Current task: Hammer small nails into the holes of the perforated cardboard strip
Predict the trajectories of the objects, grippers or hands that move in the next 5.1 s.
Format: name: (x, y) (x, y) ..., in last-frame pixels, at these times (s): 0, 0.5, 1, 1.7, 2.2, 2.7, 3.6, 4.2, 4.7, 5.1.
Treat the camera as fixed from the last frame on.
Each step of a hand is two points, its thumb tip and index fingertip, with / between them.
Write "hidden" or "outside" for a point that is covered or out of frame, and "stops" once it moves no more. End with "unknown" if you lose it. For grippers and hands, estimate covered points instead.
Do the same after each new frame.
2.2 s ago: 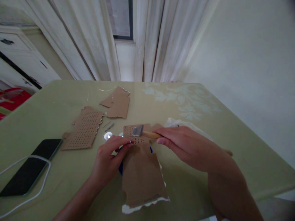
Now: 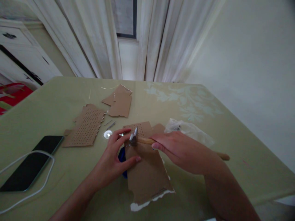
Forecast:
wooden-handled hammer: (151, 142) (152, 141) (150, 143) (155, 138) (156, 139) (165, 134) (162, 134) (160, 136) (159, 137) (158, 138)
small nail: hidden hidden hidden hidden (106, 123) (131, 135) (135, 140) (135, 140) hidden hidden
left hand: (138, 155)/(136, 135) (139, 155)/(136, 136) (138, 156)/(135, 136) (110, 130)/(112, 131) (106, 125)/(107, 124) (131, 137)/(132, 136) (134, 142)/(136, 143) (134, 142)/(136, 142) (134, 143)/(136, 145) (135, 144)/(137, 147)
right hand: (154, 146)/(154, 150) (152, 144)/(151, 147) (152, 147)/(150, 149) (156, 142)/(152, 141) (157, 142)/(153, 141) (165, 138)/(160, 139) (162, 138)/(158, 140) (161, 139)/(156, 141) (159, 141)/(155, 141) (160, 141)/(159, 145)

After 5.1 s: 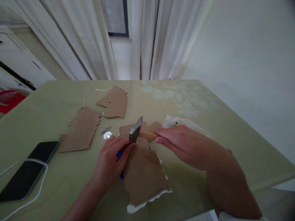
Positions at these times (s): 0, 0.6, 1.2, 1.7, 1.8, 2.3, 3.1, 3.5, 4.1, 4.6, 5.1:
wooden-handled hammer: (153, 136) (153, 135) (151, 140) (150, 140) (151, 136) (147, 140) (144, 145) (140, 147) stops
left hand: (131, 144)/(134, 147) (130, 143)/(134, 145) (131, 144)/(133, 146) (136, 149)/(133, 139) (136, 149)/(134, 140) (137, 149)/(133, 140) (137, 150)/(133, 136) (135, 148)/(131, 136) (127, 151)/(130, 135) stops
right hand: (155, 139)/(155, 143) (153, 138)/(152, 142) (152, 144)/(151, 144) (148, 142)/(147, 145) (149, 139)/(149, 143) (148, 143)/(149, 147) (143, 148)/(141, 149) (138, 152)/(141, 152) (139, 151)/(138, 151) (139, 150)/(139, 152) (139, 150)/(141, 153)

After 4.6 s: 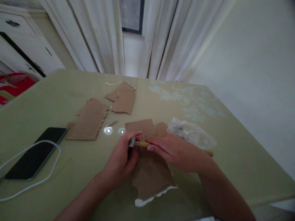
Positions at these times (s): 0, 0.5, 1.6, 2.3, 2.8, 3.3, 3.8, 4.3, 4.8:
wooden-handled hammer: (147, 145) (148, 145) (148, 145) (147, 145) (147, 145) (147, 145) (154, 132) (174, 116) (173, 118)
left hand: (133, 147)/(140, 134) (133, 147)/(139, 134) (134, 147)/(140, 134) (133, 147)/(140, 134) (134, 147)/(140, 134) (134, 148)/(140, 134) (116, 127)/(116, 120) (112, 126)/(115, 125) (113, 126)/(115, 127)
right hand: (146, 148)/(145, 150) (147, 147)/(147, 151) (147, 148)/(147, 151) (147, 147)/(145, 149) (147, 147)/(146, 150) (147, 148)/(146, 151) (153, 133)/(153, 143) (175, 115)/(163, 120) (176, 117)/(162, 122)

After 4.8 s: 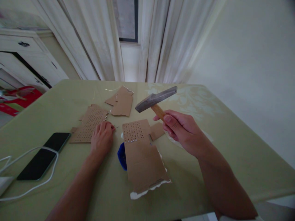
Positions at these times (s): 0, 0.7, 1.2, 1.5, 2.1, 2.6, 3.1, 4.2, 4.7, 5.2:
wooden-handled hammer: (162, 115) (159, 120) (156, 121) (156, 122) (158, 128) (160, 131) (154, 135) (156, 132) (157, 134) (149, 138)
small nail: (115, 128) (135, 134) (135, 135) (136, 135) (137, 136) (138, 136) hidden hidden hidden hidden
left hand: (113, 128)/(115, 130) (133, 136)/(135, 135) (135, 137)/(137, 137) (135, 137)/(137, 137) (135, 138)/(138, 137) (136, 138)/(139, 139) (136, 138)/(138, 141) (140, 146)/(137, 137) (140, 146)/(137, 131) (139, 147)/(136, 131)
right hand: (163, 115)/(154, 120) (158, 120)/(154, 130) (156, 121)/(153, 131) (156, 121)/(155, 132) (157, 129)/(155, 136) (159, 132)/(158, 140) (156, 137)/(158, 144) (155, 134)/(155, 140) (155, 134)/(156, 143) (149, 140)/(152, 146)

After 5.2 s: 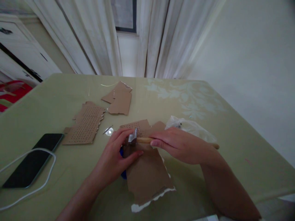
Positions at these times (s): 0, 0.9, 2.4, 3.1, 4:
wooden-handled hammer: (150, 141) (159, 133) (162, 121) (163, 125) (161, 127)
long perforated cardboard strip with white torn edge: (144, 163) (142, 168) (142, 168) (142, 172) (142, 172)
small nail: hidden (107, 129) (104, 126) (139, 146) (139, 146)
left hand: (138, 149)/(136, 132) (108, 129)/(108, 125) (106, 126)/(106, 124) (132, 143)/(135, 145) (133, 144)/(136, 146)
right hand: (150, 143)/(153, 148) (161, 134)/(158, 138) (162, 121)/(163, 128) (164, 126)/(161, 129) (163, 127)/(160, 131)

